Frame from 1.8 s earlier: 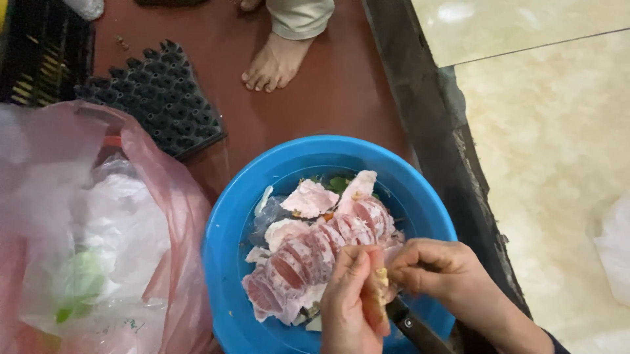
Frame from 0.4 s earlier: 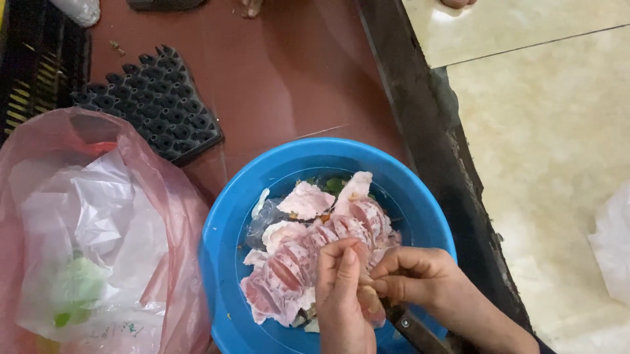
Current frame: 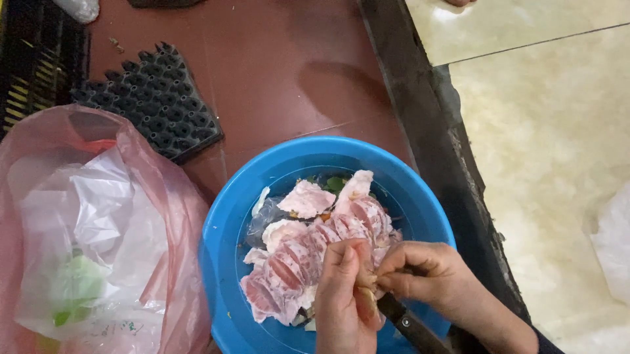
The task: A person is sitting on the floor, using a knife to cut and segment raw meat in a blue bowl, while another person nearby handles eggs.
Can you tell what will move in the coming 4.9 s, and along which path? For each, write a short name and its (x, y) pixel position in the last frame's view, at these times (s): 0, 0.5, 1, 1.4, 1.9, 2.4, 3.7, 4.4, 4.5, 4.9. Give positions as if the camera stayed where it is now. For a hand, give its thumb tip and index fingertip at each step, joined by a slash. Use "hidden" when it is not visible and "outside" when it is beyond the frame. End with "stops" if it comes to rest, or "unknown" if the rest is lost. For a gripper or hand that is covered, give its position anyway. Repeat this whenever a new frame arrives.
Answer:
pink pomelo segment: (365, 290) (362, 288) (356, 285) (354, 285) (354, 286) (362, 286) (363, 284) (363, 269) stops
left hand: (343, 251)/(362, 245) (337, 250)/(351, 243) (330, 253)/(345, 244) (327, 254)/(344, 243) (331, 260)/(346, 249) (338, 256)/(356, 247) (344, 253)/(360, 243) (354, 250)/(354, 236) stops
right hand: (382, 285)/(379, 285) (392, 286)/(391, 281) (371, 285)/(368, 290) (371, 294)/(368, 294) (386, 288)/(373, 278) (373, 303)/(370, 300) (375, 309)/(377, 313) (373, 316)/(368, 297) (371, 317)/(366, 295) (370, 321)/(362, 288)

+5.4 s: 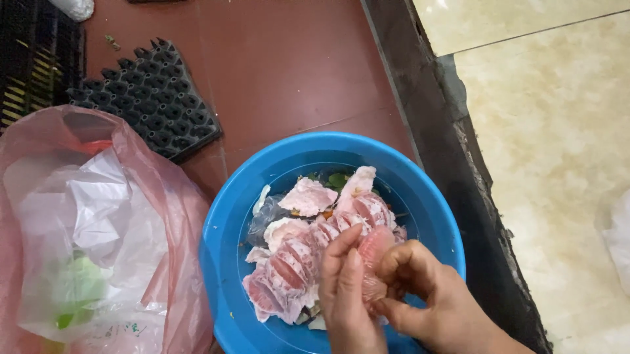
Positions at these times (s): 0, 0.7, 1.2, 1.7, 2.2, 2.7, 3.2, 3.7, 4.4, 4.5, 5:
pink pomelo segment: (373, 267) (365, 260) (353, 263) (365, 265) (372, 270) (369, 265) (362, 262) (359, 262) (350, 256) (345, 258) (341, 257)
black-handled knife: (409, 319) (409, 319) (409, 319) (409, 319) (409, 319) (409, 319) (409, 319) (409, 319) (409, 319) (402, 306) (403, 271)
left hand: (352, 259)/(361, 231) (342, 266)/(350, 235) (322, 257)/(324, 226) (333, 257)/(339, 229) (341, 263)/(346, 233) (340, 258)/(344, 228) (337, 267)/(327, 236) (355, 274)/(338, 251) (307, 246)/(335, 218) (305, 250)/(338, 222) (318, 240)/(334, 214)
right hand: (377, 313)/(381, 278) (376, 310)/(372, 280) (398, 292)/(393, 278) (386, 295)/(387, 299) (393, 296)/(391, 296) (400, 293)/(388, 293) (384, 306)/(387, 300) (387, 306)/(397, 305) (416, 276)/(414, 270) (399, 307)/(396, 275) (425, 306)/(400, 254)

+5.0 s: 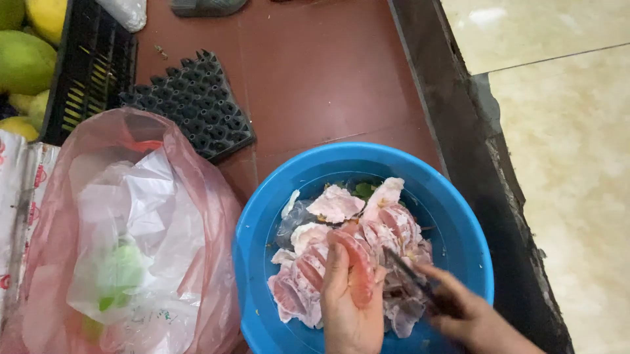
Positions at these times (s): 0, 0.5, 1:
black-handled knife: (419, 283) (409, 333) (404, 323)
left hand: (335, 248)/(351, 223) (324, 245)/(352, 224) (319, 255)/(354, 255)
right hand: (440, 322)/(415, 267) (432, 337)/(408, 298) (414, 344)/(398, 291)

